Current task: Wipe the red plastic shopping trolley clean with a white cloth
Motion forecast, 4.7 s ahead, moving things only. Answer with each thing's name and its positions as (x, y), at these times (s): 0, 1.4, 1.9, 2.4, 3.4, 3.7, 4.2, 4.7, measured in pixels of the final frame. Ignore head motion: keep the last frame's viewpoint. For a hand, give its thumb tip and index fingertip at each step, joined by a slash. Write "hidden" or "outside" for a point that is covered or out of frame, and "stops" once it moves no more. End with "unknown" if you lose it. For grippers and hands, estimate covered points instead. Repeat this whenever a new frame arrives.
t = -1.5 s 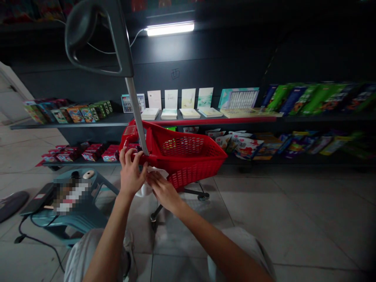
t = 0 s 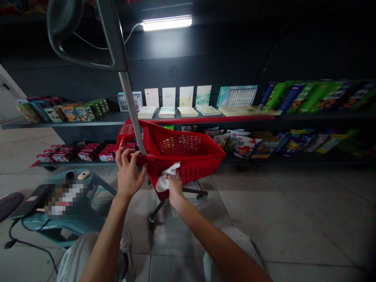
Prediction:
red plastic shopping trolley: (172, 158) (174, 159) (174, 157) (176, 158) (173, 159) (168, 158) (164, 161) (160, 164)
white cloth: (167, 177) hidden hidden (189, 183) (184, 170) (179, 175) (172, 181) (181, 188)
left hand: (146, 165)/(142, 153) (146, 163)/(143, 154) (146, 162)/(144, 153) (146, 163)/(144, 153) (133, 157)/(131, 149) (131, 163)/(118, 146) (161, 185)/(162, 165) (152, 188)/(156, 167)

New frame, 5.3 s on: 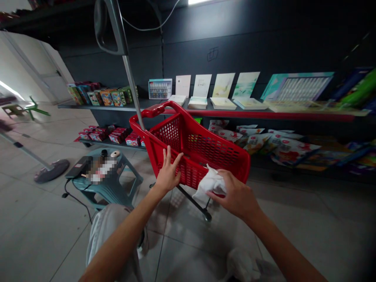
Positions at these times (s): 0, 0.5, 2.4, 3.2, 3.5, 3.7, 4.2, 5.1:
red plastic shopping trolley: (188, 153) (188, 153) (190, 152) (204, 156) (214, 154) (219, 154) (227, 156) (226, 153)
white cloth: (210, 184) (210, 182) (209, 194) (221, 194) (223, 194) (221, 195) (208, 188) (228, 194)
left hand: (177, 171)/(182, 153) (174, 168)/(178, 152) (198, 177)/(191, 171) (192, 171)/(190, 166) (202, 182)/(204, 180) (211, 196)/(211, 189) (200, 192)/(206, 187) (209, 193)/(203, 188)
right hand: (209, 190)/(216, 174) (217, 186)/(210, 174) (217, 200)/(206, 190) (231, 198)/(222, 190) (232, 198)/(223, 188) (227, 194)/(221, 189) (207, 178)/(203, 179) (227, 184)/(223, 189)

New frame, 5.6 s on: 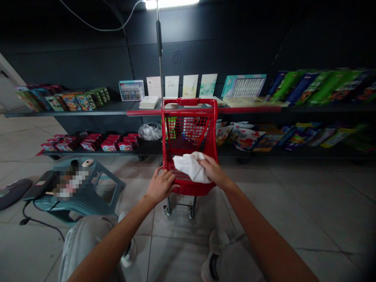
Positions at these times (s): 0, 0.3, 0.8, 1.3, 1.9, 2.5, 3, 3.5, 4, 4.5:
white cloth: (193, 166) (210, 160) (215, 170) (200, 177) (180, 186) (180, 178) (186, 170) (187, 164) (184, 164) (185, 161)
left hand: (179, 185)/(174, 181) (179, 184)/(174, 181) (177, 178)/(175, 175) (177, 180)/(177, 174) (175, 184)/(176, 173) (168, 173)/(172, 162) (175, 164)/(174, 157) unknown
right hand: (200, 160)/(193, 157) (216, 159)/(214, 150) (218, 172)/(220, 169) unknown

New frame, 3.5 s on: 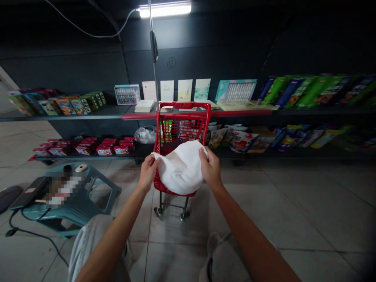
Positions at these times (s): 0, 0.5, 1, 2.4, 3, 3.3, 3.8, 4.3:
red plastic shopping trolley: (182, 149) (182, 149) (182, 149) (182, 149) (182, 149) (180, 150) (181, 150) (186, 158)
white cloth: (181, 168) (178, 168) (179, 165) (178, 177) (170, 178) (183, 153) (179, 178) (179, 185)
right hand: (201, 149)/(195, 149) (201, 146)/(196, 151) (199, 150)/(203, 139) (200, 150)/(196, 145) (174, 170)/(176, 170) (185, 161)/(183, 154) (182, 180)/(182, 183) (182, 186)/(182, 189)

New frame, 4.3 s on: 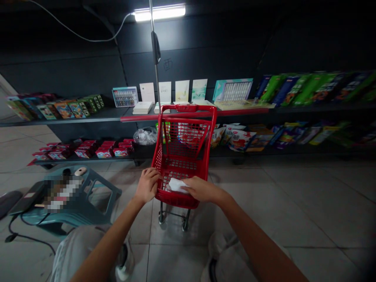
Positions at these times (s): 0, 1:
left hand: (156, 183)/(164, 181) (161, 169)/(163, 151)

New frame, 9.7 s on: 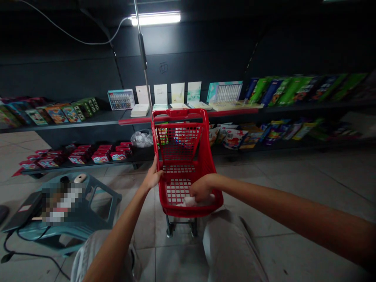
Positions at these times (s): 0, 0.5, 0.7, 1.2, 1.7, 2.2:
red plastic shopping trolley: (184, 164) (178, 165) (175, 165) (170, 163) (174, 164) (181, 158)
white cloth: (193, 201) (175, 201) (179, 200) (185, 197) (194, 157) (177, 179)
left hand: (162, 172)/(157, 153) (153, 164)/(156, 160) (190, 198)/(188, 188) (184, 200)/(176, 181) (179, 208)/(176, 210) (161, 189)/(160, 191)
right hand: (199, 201)/(202, 204) (184, 208)/(185, 206) unknown

